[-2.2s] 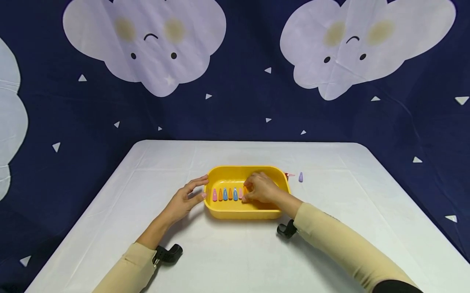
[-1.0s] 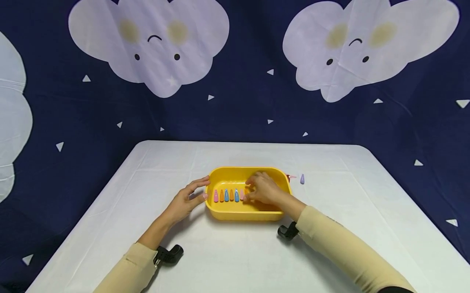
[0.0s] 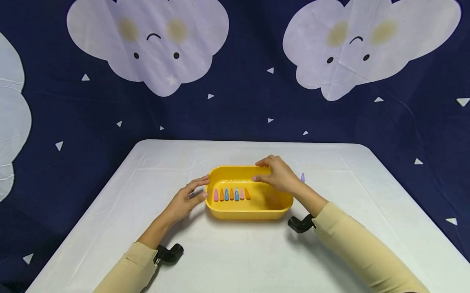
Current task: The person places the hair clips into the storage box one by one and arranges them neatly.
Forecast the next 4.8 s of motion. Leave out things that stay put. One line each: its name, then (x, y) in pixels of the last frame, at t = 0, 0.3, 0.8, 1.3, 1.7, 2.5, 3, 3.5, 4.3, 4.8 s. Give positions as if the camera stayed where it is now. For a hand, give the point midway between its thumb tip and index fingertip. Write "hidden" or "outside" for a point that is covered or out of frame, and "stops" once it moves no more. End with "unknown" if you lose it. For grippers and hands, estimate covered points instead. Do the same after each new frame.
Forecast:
right hand: (255, 172) (263, 166) (280, 160) (292, 159) (298, 163) (304, 172) (304, 175) stops

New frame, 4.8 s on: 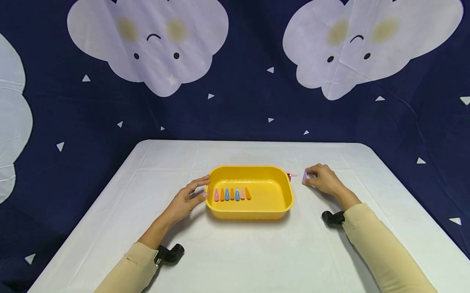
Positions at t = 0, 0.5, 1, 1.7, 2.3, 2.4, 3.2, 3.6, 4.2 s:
purple hair clip: (305, 177) (304, 174) (299, 167) (285, 167) (272, 174) (269, 175) (254, 184) (253, 188) (254, 191)
right hand: (306, 176) (305, 172) (300, 166) (284, 167) (271, 173) (269, 175) (254, 183) (254, 187) (253, 192)

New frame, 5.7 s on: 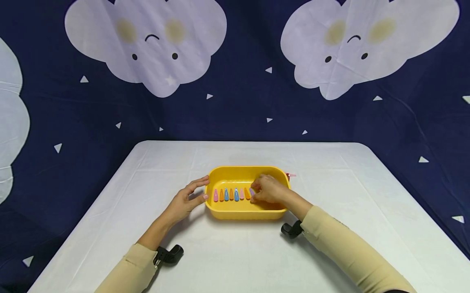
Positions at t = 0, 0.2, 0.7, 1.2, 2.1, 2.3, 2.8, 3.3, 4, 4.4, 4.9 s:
right hand: (251, 195) (252, 194) (253, 182) (266, 166) (287, 163) (287, 166) (284, 172) (289, 179) (300, 179) (290, 180) (291, 185)

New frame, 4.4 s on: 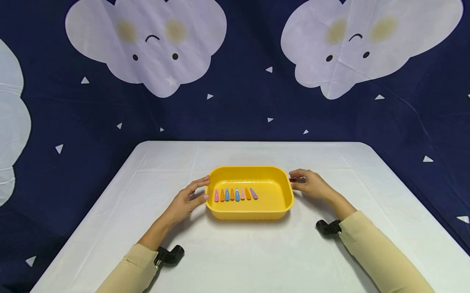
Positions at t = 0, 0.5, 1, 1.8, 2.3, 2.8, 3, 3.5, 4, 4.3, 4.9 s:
red hair clip: (292, 181) (292, 182) (293, 180) (292, 178) (292, 178) (293, 177) (292, 177) (293, 177) (294, 174) (296, 172) (293, 168)
right hand: (291, 180) (292, 185) (294, 180) (292, 178) (294, 177) (293, 177) (293, 177) (294, 177) (294, 175) (296, 172) (294, 168)

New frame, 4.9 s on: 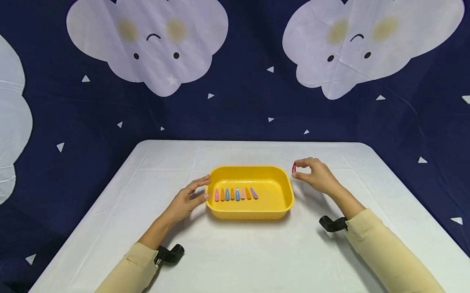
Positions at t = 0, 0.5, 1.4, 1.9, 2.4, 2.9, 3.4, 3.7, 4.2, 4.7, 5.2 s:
red hair clip: (294, 168) (285, 168) (270, 176) (262, 181) (260, 186) (260, 188) (260, 190) stops
right hand: (295, 169) (286, 169) (270, 178) (263, 183) (260, 187) (260, 192) (261, 196) (260, 196) (260, 196) (259, 193) (262, 182)

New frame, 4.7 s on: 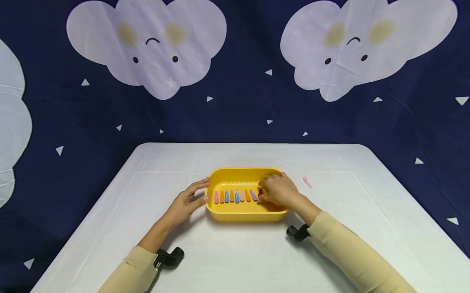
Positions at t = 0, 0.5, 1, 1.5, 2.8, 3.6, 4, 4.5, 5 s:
right hand: (258, 194) (261, 184) (279, 172) (294, 171) (310, 184) (312, 179) stops

